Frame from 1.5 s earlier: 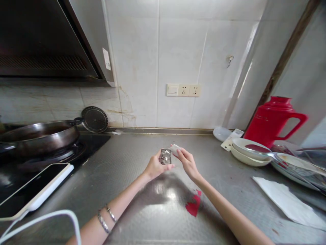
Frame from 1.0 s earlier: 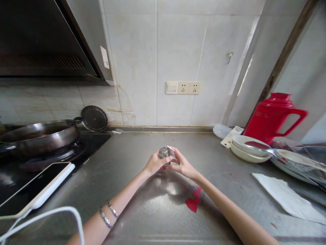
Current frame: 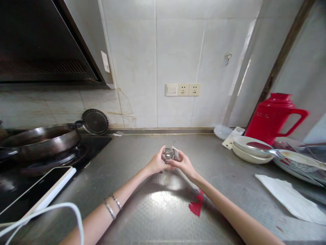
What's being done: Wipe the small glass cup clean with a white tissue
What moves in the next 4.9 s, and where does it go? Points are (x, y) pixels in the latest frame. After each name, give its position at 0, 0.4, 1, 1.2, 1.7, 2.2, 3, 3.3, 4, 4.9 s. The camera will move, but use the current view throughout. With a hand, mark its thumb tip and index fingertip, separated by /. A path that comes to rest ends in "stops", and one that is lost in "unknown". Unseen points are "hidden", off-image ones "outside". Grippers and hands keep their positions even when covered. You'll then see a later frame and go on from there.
small glass cup: (169, 155) (167, 156) (167, 160) (167, 160) (169, 162) (171, 164) (170, 162) (171, 163) (170, 161) (171, 166)
small folded white tissue: (176, 152) (173, 153) (174, 151) (173, 153) (174, 151) (173, 153) (173, 155) (176, 152) (182, 148) (174, 154)
left hand: (174, 168)/(165, 145) (174, 167)/(169, 153) (176, 171)/(167, 152) (175, 171)/(167, 152) (177, 174)/(170, 154) (179, 177)/(171, 155) (178, 172)/(170, 155) (179, 175)/(171, 155) (177, 175)/(170, 154) (178, 179)/(173, 157)
right hand: (169, 161)/(170, 150) (169, 160)/(168, 151) (175, 153)/(171, 154) (176, 155)/(169, 153) (175, 154)/(170, 153) (175, 155)/(170, 155) (177, 158)/(171, 155) (177, 154)/(173, 154) (181, 150)/(178, 150) (176, 156)/(172, 157)

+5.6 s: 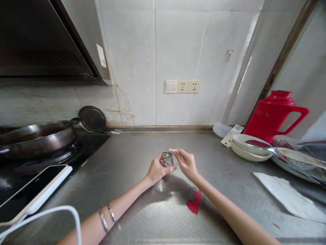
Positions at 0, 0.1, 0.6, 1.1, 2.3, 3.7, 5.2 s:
small folded white tissue: (173, 151) (172, 153) (179, 145) (170, 154) (174, 149) (177, 146) (169, 156)
left hand: (176, 168)/(170, 158) (176, 168)/(170, 157) (176, 169)/(170, 160) (176, 166)/(170, 157) (177, 175)/(169, 157) (175, 166)/(169, 159) (176, 170)/(170, 159)
right hand: (175, 153)/(170, 152) (174, 155)/(168, 153) (180, 147)/(176, 148) (174, 157)/(168, 155) (176, 152)/(172, 152) (178, 149)/(174, 149) (175, 159)/(166, 154)

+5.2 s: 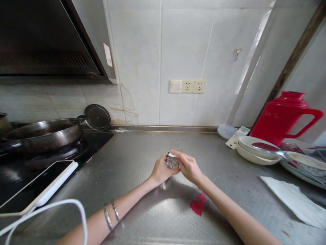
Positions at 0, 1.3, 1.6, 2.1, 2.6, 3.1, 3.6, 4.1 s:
small glass cup: (172, 161) (170, 160) (170, 159) (170, 155) (168, 155) (170, 156) stops
small folded white tissue: (173, 155) (170, 158) (170, 161) (179, 146) (174, 149) (177, 150) (177, 152) (177, 149)
left hand: (179, 170)/(174, 158) (177, 168)/(173, 157) (176, 166)/(173, 157) (178, 162)/(173, 157) (175, 155)/(174, 158) (175, 156)/(173, 151) (177, 170)/(167, 145) (177, 169)/(170, 149)
right hand: (179, 159)/(170, 153) (175, 161)/(167, 157) (174, 163)/(165, 158) (182, 147)/(177, 147) (170, 165)/(170, 148) (171, 161)/(172, 147) (172, 156)/(169, 151) (176, 151)/(172, 150)

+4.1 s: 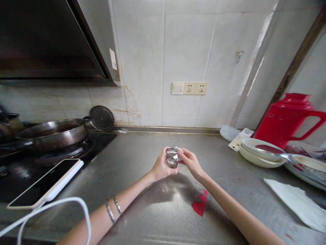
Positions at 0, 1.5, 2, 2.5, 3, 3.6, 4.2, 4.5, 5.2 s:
small glass cup: (172, 158) (170, 158) (173, 160) (170, 158) (171, 160) (172, 161) (172, 165) (173, 161) (170, 160)
small folded white tissue: (179, 150) (175, 155) (178, 151) (177, 151) (172, 151) (177, 147) (171, 159) (181, 142) (169, 159)
right hand: (178, 151)/(174, 150) (177, 158)/(171, 154) (180, 153)/(174, 150) (180, 152)/(173, 149) (176, 152)/(167, 150) (178, 149)/(173, 150) (175, 159)/(166, 160) (182, 145)/(177, 144) (174, 161)/(164, 158)

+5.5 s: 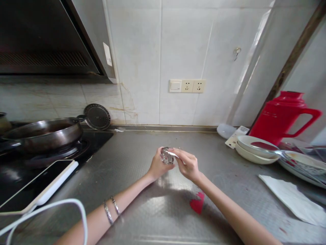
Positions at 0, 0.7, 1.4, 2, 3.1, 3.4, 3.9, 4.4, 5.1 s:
small folded white tissue: (172, 154) (171, 155) (174, 150) (169, 157) (173, 150) (175, 149) (177, 151) (174, 149) (175, 148)
right hand: (177, 157)/(168, 153) (177, 158)/(167, 153) (177, 152)/(171, 149) (176, 160)/(167, 153) (170, 160)/(168, 147) (171, 156)/(169, 147) (172, 152)/(168, 151) (175, 151)/(171, 153) (175, 150)/(170, 148)

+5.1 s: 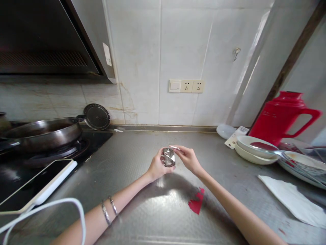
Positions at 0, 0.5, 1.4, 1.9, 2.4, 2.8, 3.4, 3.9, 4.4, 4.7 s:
small folded white tissue: (174, 148) (179, 143) (176, 147) (181, 142) (178, 146) (170, 155) (171, 153) (176, 146) (167, 159) (180, 144)
right hand: (174, 150)/(169, 148) (178, 145)/(175, 143) (176, 149)/(172, 148) (181, 145)/(177, 144) (180, 147)/(175, 146) (174, 157)/(166, 154) (176, 156)/(168, 151) (178, 150)/(173, 148) (172, 161)/(165, 159) (182, 148)/(177, 145)

